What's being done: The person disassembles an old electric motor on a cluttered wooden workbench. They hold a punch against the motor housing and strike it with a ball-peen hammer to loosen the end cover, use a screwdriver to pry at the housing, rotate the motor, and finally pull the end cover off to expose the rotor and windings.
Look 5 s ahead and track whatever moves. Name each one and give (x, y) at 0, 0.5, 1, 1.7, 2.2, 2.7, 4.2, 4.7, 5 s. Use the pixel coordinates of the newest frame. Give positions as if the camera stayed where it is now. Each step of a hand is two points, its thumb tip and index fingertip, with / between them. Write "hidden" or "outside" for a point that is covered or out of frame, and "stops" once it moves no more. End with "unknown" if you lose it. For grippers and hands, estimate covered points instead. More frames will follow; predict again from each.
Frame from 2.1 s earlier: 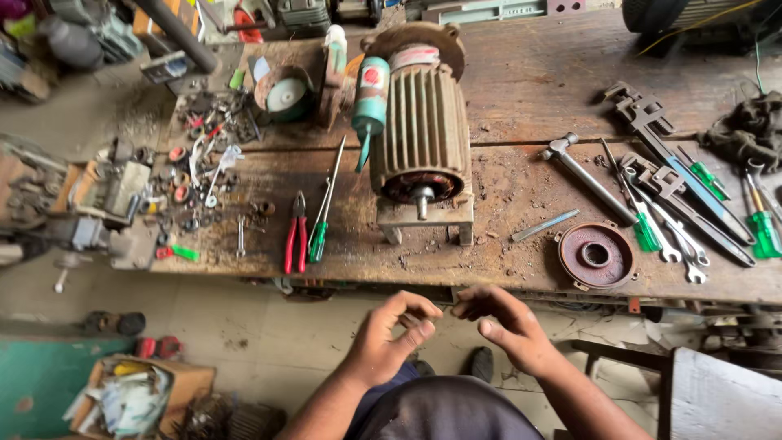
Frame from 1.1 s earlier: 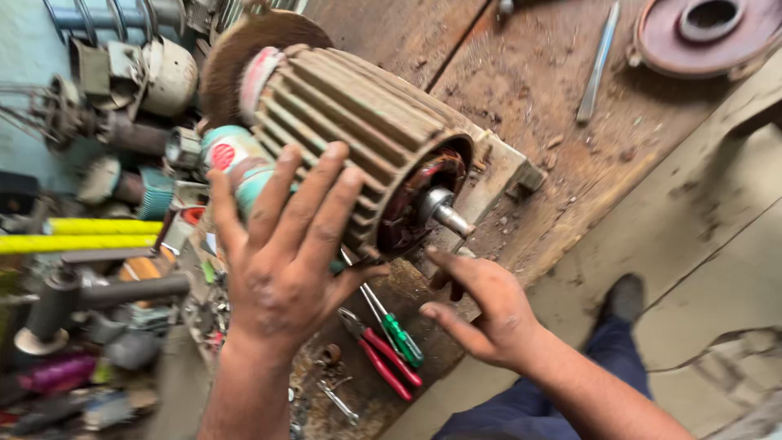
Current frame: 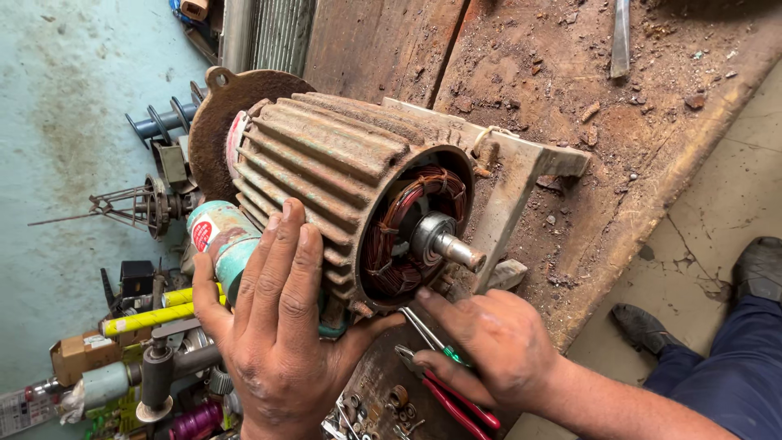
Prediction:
ribbed electric motor with teal capacitor: (342, 189) (340, 191) (339, 189) (335, 195) (330, 183) (350, 136) (380, 159) (379, 144) (376, 146)
left hand: (402, 314)/(306, 228) (402, 315)/(308, 226) (400, 313)/(305, 226) (400, 315)/(307, 229) (404, 306)/(324, 216) (375, 231)/(353, 161) (275, 172)/(286, 166) (309, 244)/(314, 244) (349, 291)/(352, 289)
right hand: (421, 358)/(426, 289) (431, 327)/(445, 269) (438, 313)/(449, 262) (451, 294)/(470, 220) (508, 276)/(519, 251) (653, 294)/(674, 261) (423, 286)/(399, 168) (407, 25)/outside outside

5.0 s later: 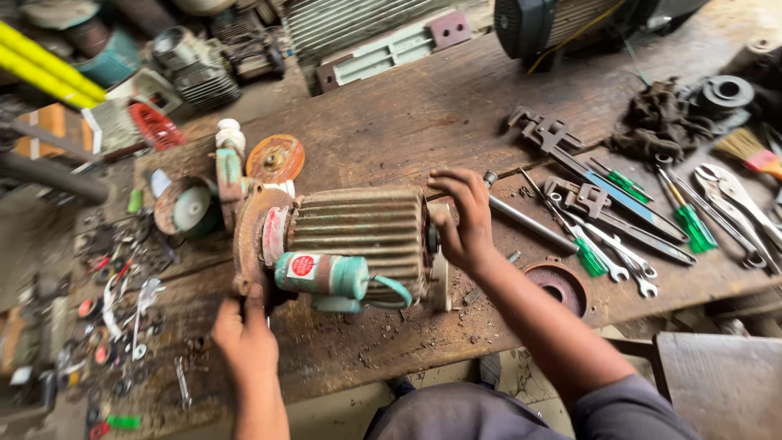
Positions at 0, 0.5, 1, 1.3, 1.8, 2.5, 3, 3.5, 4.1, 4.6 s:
ribbed electric motor with teal capacitor: (348, 242) (374, 223) (384, 216) (389, 216) (396, 218) (361, 239) (360, 234) stops
left hand: (255, 288)/(254, 283) (342, 339)/(336, 334) (287, 302)/(273, 275) (298, 267)/(292, 217) (328, 266)/(308, 234) (286, 335)/(268, 304) (350, 366)/(352, 363) (346, 369)/(350, 374) (319, 389)/(323, 384) (399, 366)/(290, 326)
right hand: (434, 209)/(434, 179) (406, 110)/(394, 123) (509, 173)/(506, 170) (479, 302)/(481, 287) (383, 334)/(392, 310) (433, 336)/(434, 324) (442, 343)/(442, 329) outside outside/(378, 427) (454, 144)/(443, 139)

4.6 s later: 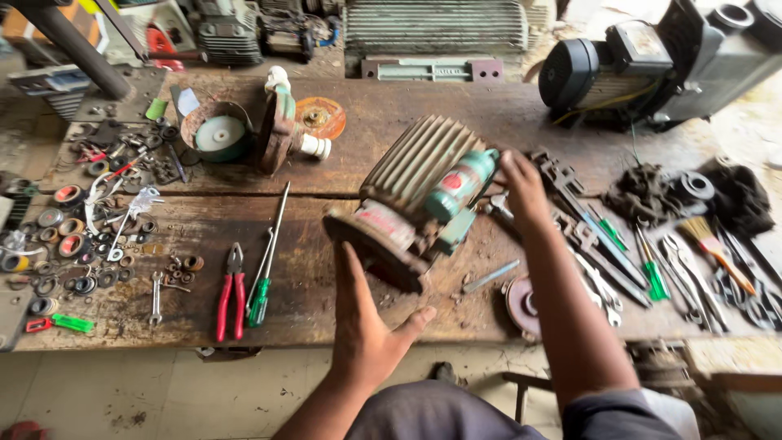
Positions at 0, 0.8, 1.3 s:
ribbed electric motor with teal capacitor: (418, 189) (341, 234) (313, 243)
left hand: (430, 311)/(346, 247) (289, 294)/(271, 261) (254, 300)/(246, 280)
right hand: (506, 150)/(492, 146) (475, 268)/(474, 237) (468, 249)/(469, 240)

